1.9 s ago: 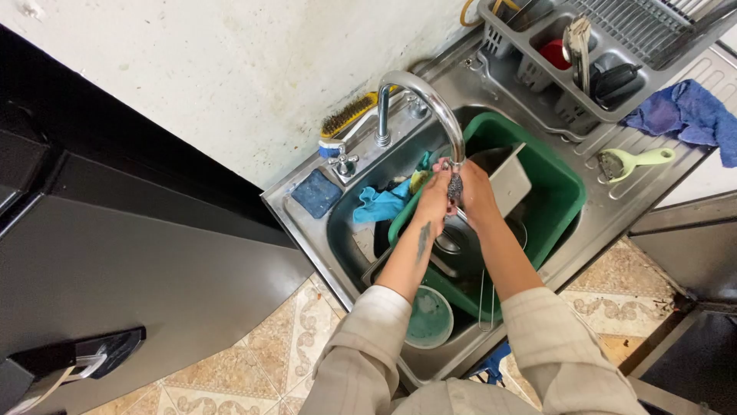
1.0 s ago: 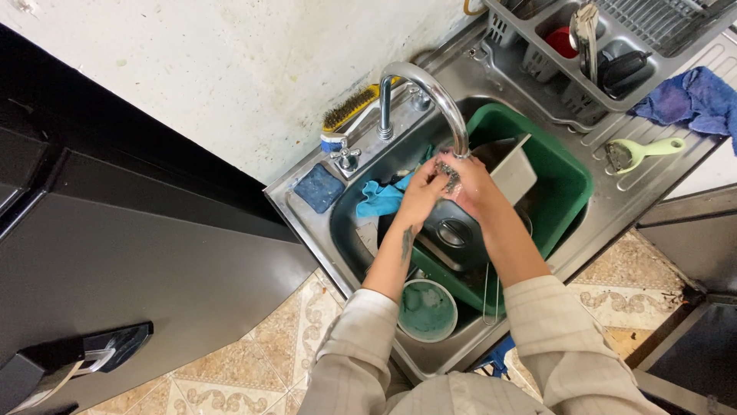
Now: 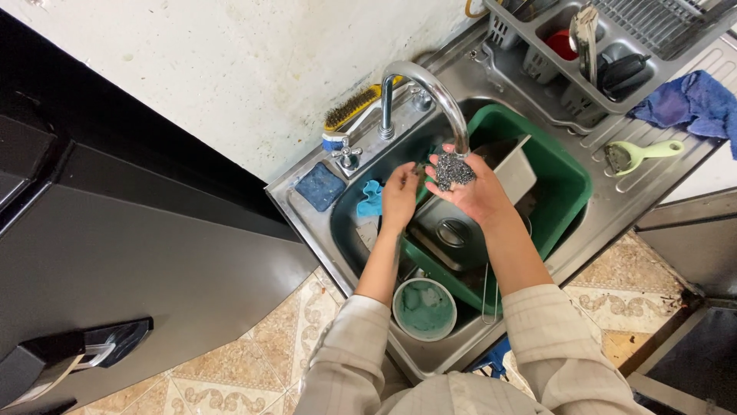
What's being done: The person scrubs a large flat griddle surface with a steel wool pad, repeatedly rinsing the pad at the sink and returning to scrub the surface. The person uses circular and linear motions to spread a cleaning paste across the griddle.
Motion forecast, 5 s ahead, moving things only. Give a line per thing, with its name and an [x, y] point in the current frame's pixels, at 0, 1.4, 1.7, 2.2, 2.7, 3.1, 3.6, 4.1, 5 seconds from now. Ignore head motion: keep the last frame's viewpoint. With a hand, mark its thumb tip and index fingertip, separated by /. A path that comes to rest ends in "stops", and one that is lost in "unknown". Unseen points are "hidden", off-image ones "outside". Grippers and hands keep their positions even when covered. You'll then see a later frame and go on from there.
steel wool pad: [454, 171] [458, 174] [448, 177] [479, 192] [458, 217] [449, 253] [423, 312] [423, 297] [422, 320]
left hand: [414, 175]/[414, 165] [347, 157]/[345, 150] [350, 149]/[353, 152] [378, 196]/[370, 168] [405, 272]/[401, 263] [401, 296]/[397, 289] [396, 309]/[396, 296] [395, 310]/[397, 291] [404, 306]/[404, 289]
right hand: [464, 151]/[447, 146] [466, 144]/[443, 151] [453, 149]/[435, 156] [462, 173]/[460, 188] [443, 224]/[444, 204] [433, 262]/[438, 243] [432, 330]/[426, 301] [425, 298]/[426, 302] [429, 319]/[423, 317]

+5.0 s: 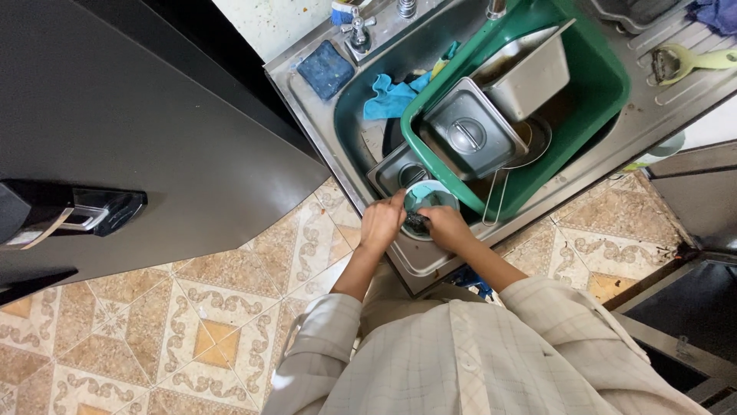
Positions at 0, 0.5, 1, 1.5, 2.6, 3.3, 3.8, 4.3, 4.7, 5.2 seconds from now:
steel wool pad: [418, 222] [417, 221] [423, 209] [436, 203] outside outside outside outside outside outside
round tub of turquoise cleaning paste: [428, 210] [428, 210] [425, 205] [417, 195] hidden hidden hidden hidden hidden hidden
left hand: [401, 207]/[403, 191] [401, 204]/[405, 191] [396, 197]/[402, 187] [389, 196]/[394, 190] outside outside outside outside outside outside
right hand: [425, 221]/[419, 220] [423, 223]/[412, 216] [424, 220]/[422, 205] [435, 211]/[430, 196] outside outside outside outside outside outside

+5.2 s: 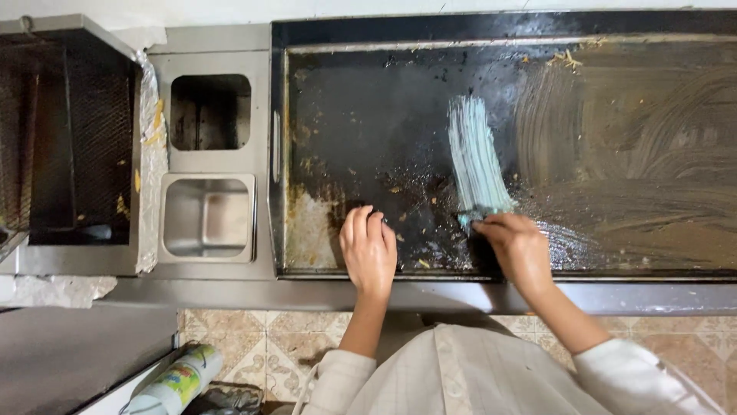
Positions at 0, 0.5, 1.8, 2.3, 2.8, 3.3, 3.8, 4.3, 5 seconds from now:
steel wool pad: [476, 219] [451, 127] [410, 156] [389, 119] [381, 147] [406, 223] [412, 123] [527, 108] [458, 193]
left hand: [379, 223]/[381, 217] [381, 221]/[380, 215] [382, 221]/[372, 205] [380, 224]/[364, 200] [377, 222]/[359, 193] [374, 225]/[360, 196] [376, 223]/[362, 195] [372, 225]/[363, 199] [365, 226]/[358, 201]
right hand: [486, 231]/[480, 231] [462, 133]/[459, 136] [413, 163]/[419, 165] [405, 121]/[396, 116] [381, 154]/[394, 158] [411, 236]/[407, 233] [413, 129]/[434, 128] [535, 109]/[552, 116] [472, 187]/[466, 198]

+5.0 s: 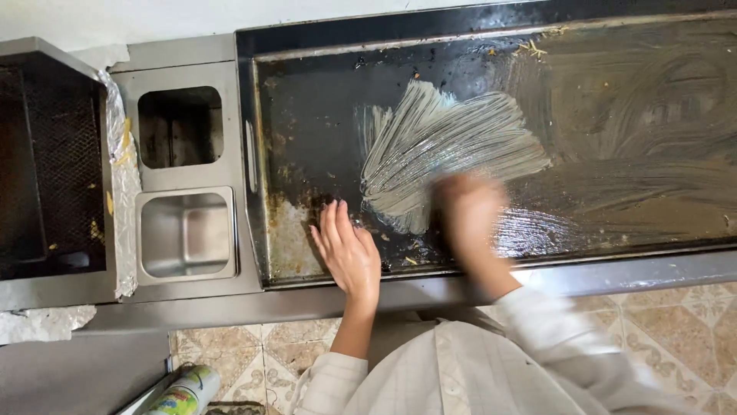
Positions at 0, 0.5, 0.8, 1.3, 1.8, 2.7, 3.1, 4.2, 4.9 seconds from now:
steel wool pad: [443, 187] [558, 165] [368, 225] [463, 106] [477, 138] [379, 114] [476, 185] [403, 192] [438, 96]
left hand: [353, 227]/[344, 203] [354, 228]/[339, 204] [351, 226]/[341, 205] [355, 223]/[346, 206] [357, 223]/[350, 208] [361, 223]/[348, 208] [358, 222]/[351, 206] [359, 225]/[354, 210] [336, 225]/[316, 205]
right hand: [457, 180]/[451, 191] [566, 180]/[565, 173] [379, 243]/[374, 249] [465, 99]/[483, 93] [489, 143]/[485, 137] [396, 106]/[385, 104] [494, 172]/[496, 178] [417, 189]/[415, 194] [447, 102]/[451, 103]

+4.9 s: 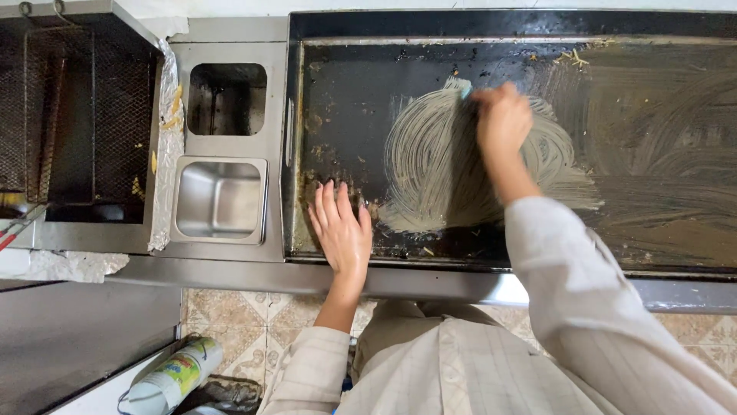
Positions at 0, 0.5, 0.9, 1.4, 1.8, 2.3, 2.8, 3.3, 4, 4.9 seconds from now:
steel wool pad: [472, 96] [452, 150] [443, 95] [436, 218] [519, 113] [366, 188] [538, 152] [389, 121] [524, 128] [520, 159]
left hand: [361, 208]/[344, 187] [360, 209]/[348, 191] [358, 211]/[347, 193] [358, 210]/[350, 193] [356, 213]/[346, 192] [355, 212]/[344, 192] [354, 212]/[347, 192] [349, 213]/[343, 194] stops
right hand: [481, 103]/[485, 104] [461, 148]/[459, 151] [460, 93]/[452, 91] [446, 223]/[437, 224] [526, 118]/[525, 116] [378, 192]/[375, 192] [551, 156]/[547, 154] [404, 116]/[396, 120] [539, 133]/[535, 131] [535, 163]/[529, 159]

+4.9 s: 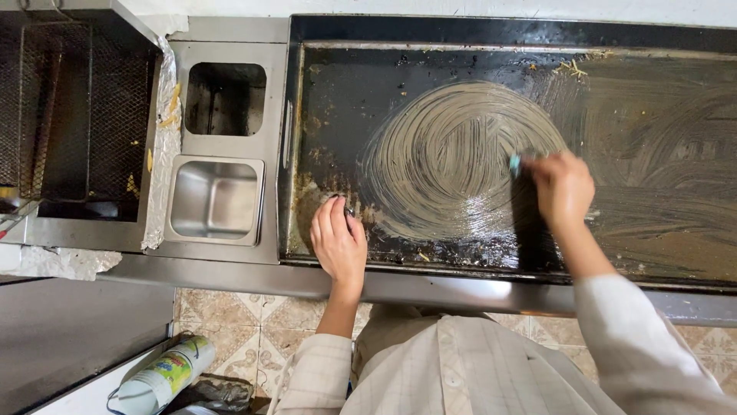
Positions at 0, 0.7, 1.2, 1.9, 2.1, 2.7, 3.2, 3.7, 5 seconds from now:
steel wool pad: [522, 165] [469, 198] [468, 122] [429, 182] [503, 158] [455, 131] [448, 227] [430, 173] [479, 168]
right hand: [536, 169]/[531, 165] [480, 200]/[473, 203] [479, 129]/[473, 123] [438, 183]/[435, 188] [516, 160]/[508, 160] [469, 132]/[463, 128] [460, 233]/[450, 236] [439, 173]/[436, 177] [492, 178]/[484, 171]

